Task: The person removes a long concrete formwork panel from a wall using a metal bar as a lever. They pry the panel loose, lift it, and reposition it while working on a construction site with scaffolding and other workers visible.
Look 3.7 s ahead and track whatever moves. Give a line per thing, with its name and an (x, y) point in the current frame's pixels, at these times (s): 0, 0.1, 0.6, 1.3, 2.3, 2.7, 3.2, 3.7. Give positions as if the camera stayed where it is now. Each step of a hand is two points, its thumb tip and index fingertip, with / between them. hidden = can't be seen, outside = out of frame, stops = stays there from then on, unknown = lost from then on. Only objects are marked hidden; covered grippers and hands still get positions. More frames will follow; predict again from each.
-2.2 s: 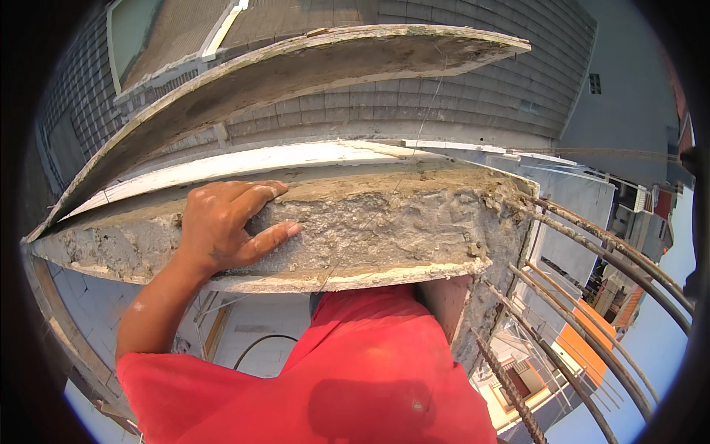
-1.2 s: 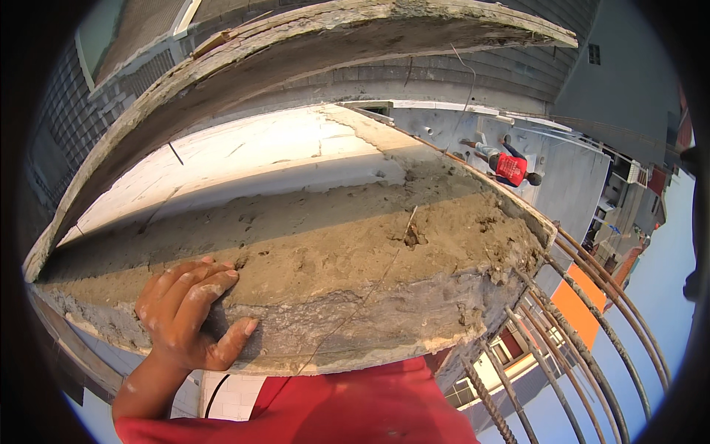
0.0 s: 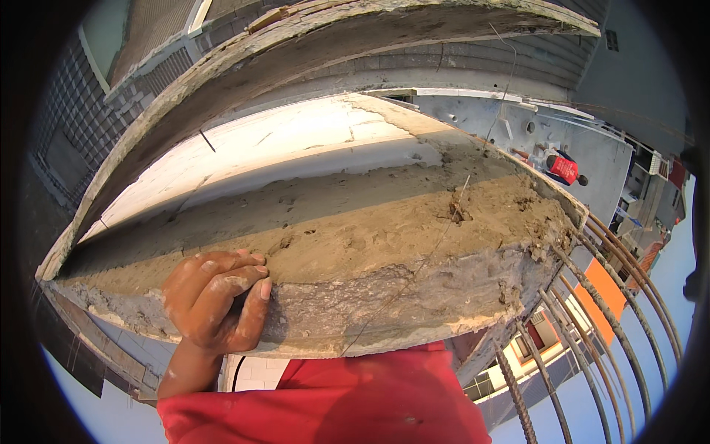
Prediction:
ribbed steel pry bar: (519, 402) (519, 400) (521, 419) (507, 417) outside stops
long cement-stained formwork panel: hidden hidden hidden (465, 337) (465, 337) (465, 337) (458, 356) (456, 354)
left hand: (261, 277)/(255, 276) (259, 275)/(255, 274) (254, 260)/(247, 261) (243, 220)/(222, 229) (512, 365)/(511, 364) (515, 329)/(518, 321) (500, 319)/(506, 313) (502, 319)/(505, 313)

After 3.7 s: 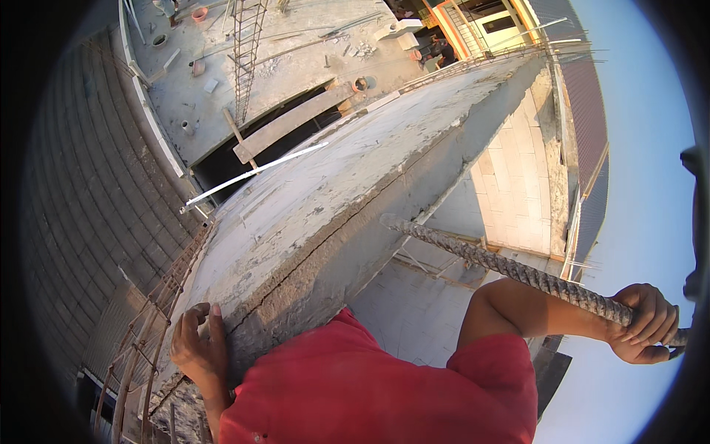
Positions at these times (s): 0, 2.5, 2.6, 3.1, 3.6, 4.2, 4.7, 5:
ribbed steel pry bar: (538, 280) (512, 204) (508, 213) (499, 248) (500, 193) (497, 233) (483, 210) (485, 210)
long cement-stained formwork panel: (344, 202) (332, 203) (333, 201) (319, 195) (303, 215) (310, 202) (302, 209) (305, 211)
left hand: (212, 308)/(203, 313) (242, 326)/(207, 311) (240, 324)/(208, 311) (224, 314)/(204, 300) (233, 313)/(215, 304) (222, 315)/(205, 300) (224, 315)/(203, 304) (225, 315)/(204, 307)
right hand: (660, 356)/(657, 340) (684, 242)/(666, 256) (668, 266)/(651, 277) (632, 345)/(615, 337) (672, 203)/(656, 211) (652, 300)/(627, 301) (630, 264)/(613, 269) (654, 237)/(628, 243)

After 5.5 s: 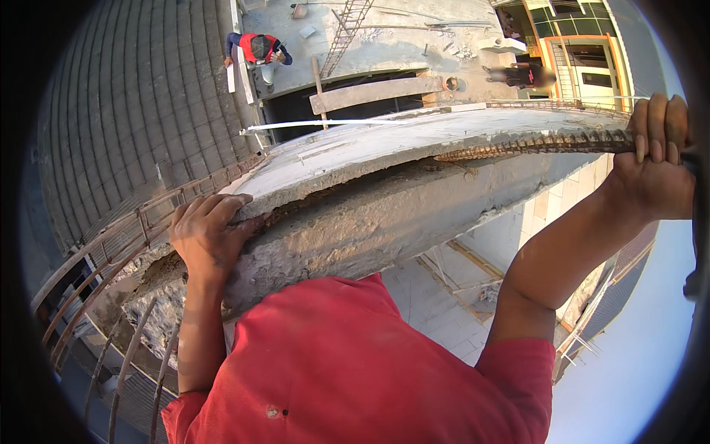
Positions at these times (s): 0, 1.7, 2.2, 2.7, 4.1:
ribbed steel pry bar: (560, 142) hidden hidden (234, 265) (171, 359)
long cement-stained formwork panel: (372, 159) (263, 189) (260, 195) (259, 191) (225, 247)
left hand: (259, 221)/(240, 202) (271, 213)/(258, 201) (272, 211)/(263, 203) (275, 212)/(264, 201) (270, 280)/(265, 269)

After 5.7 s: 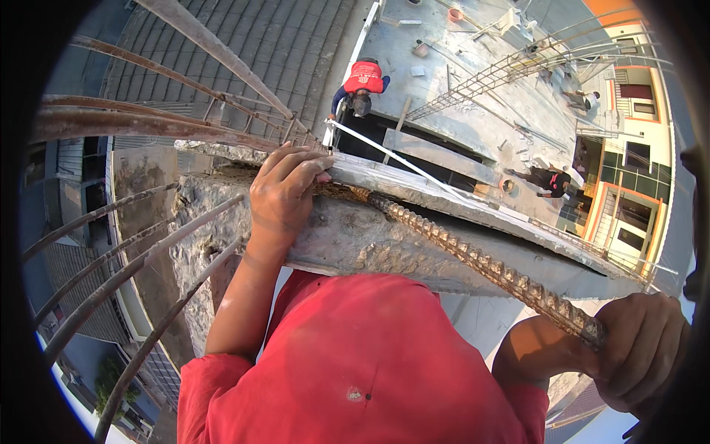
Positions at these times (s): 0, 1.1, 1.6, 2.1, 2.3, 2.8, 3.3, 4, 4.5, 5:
ribbed steel pry bar: (499, 273) (504, 276) (461, 319) (436, 340) (429, 346) (423, 279) (422, 259) (405, 266) stops
long cement-stained formwork panel: (427, 192) (431, 201) (435, 200) (437, 202) (426, 201) (426, 201) (426, 201) (426, 201) (389, 184) (382, 183)
left hand: (321, 170)/(326, 160) (316, 173)/(321, 164) (316, 174)/(319, 165) (303, 181)/(311, 174) (219, 200)/(281, 228) (260, 194)/(262, 220) (317, 223)/(302, 238) (340, 225)/(325, 249) (328, 219)/(319, 249) (358, 220)/(340, 238)

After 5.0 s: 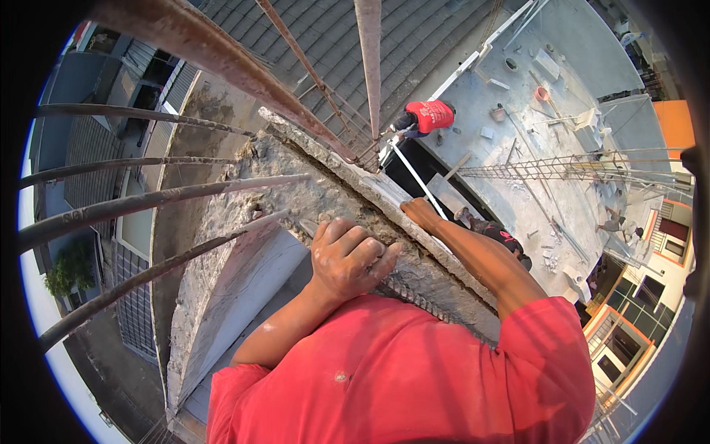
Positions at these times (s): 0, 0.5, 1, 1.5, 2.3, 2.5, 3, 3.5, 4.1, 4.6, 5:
ribbed steel pry bar: (416, 297) (416, 297) (416, 297) (416, 297) (441, 326) (453, 346) (545, 329) (510, 222) (463, 215) (424, 214) (455, 186)
long cement-stained formwork panel: (419, 222) (414, 211) (414, 212) (462, 267) (462, 267) (462, 267) (462, 267) (462, 267) (437, 255) (425, 260) (424, 262)
left hand: (397, 245)/(377, 252) (415, 251)/(409, 225) (419, 250)/(401, 226) (384, 292)/(388, 269) (381, 286)/(391, 267) (391, 298)/(396, 272) (446, 303)/(422, 274) (483, 244)/(466, 206) (423, 271)/(391, 233) (420, 288)/(386, 246) (421, 293)/(391, 249)
right hand: (403, 209)/(409, 214) (403, 215)/(407, 218) (405, 219)/(408, 220) (480, 269)/(480, 256) (439, 323)/(451, 312) (455, 340)/(469, 328) (534, 293)/(548, 274) (505, 209)/(511, 209) (454, 223)/(452, 224) (412, 223)/(413, 225) (442, 208)/(443, 209)

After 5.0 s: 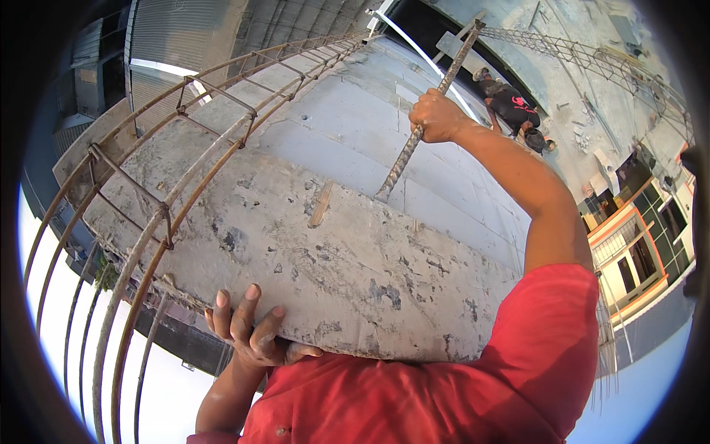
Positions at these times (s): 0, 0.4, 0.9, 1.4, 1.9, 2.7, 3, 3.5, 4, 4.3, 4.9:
ribbed steel pry bar: (433, 102) (437, 118) (427, 146) (415, 153) (475, 131) (374, 118) (421, 111) (403, 110) (334, 102) (374, 102) (342, 126)
long cement-stained formwork panel: (355, 272) (362, 274) (353, 272) (357, 273) (360, 277) (352, 267) (352, 269) (352, 267) (347, 266) (351, 269) (342, 266)
left hand: (324, 353)/(277, 310) (322, 351)/(272, 310) (315, 358)/(267, 318) (314, 357)/(263, 318) (316, 355)/(265, 316) (326, 358)/(281, 319) (328, 363)/(285, 325) (329, 350)/(289, 317) (328, 350)/(297, 321) (326, 347)/(297, 319) (296, 327)/(289, 322)
right hand: (420, 128)/(421, 128) (430, 129)/(431, 131) (423, 153)/(423, 155) (410, 166)/(408, 168) (462, 151)/(462, 150) (368, 133)/(366, 132) (406, 128)/(404, 126) (394, 118)/(390, 116) (318, 116)/(319, 110) (342, 123)/(350, 114) (298, 133)/(311, 131)

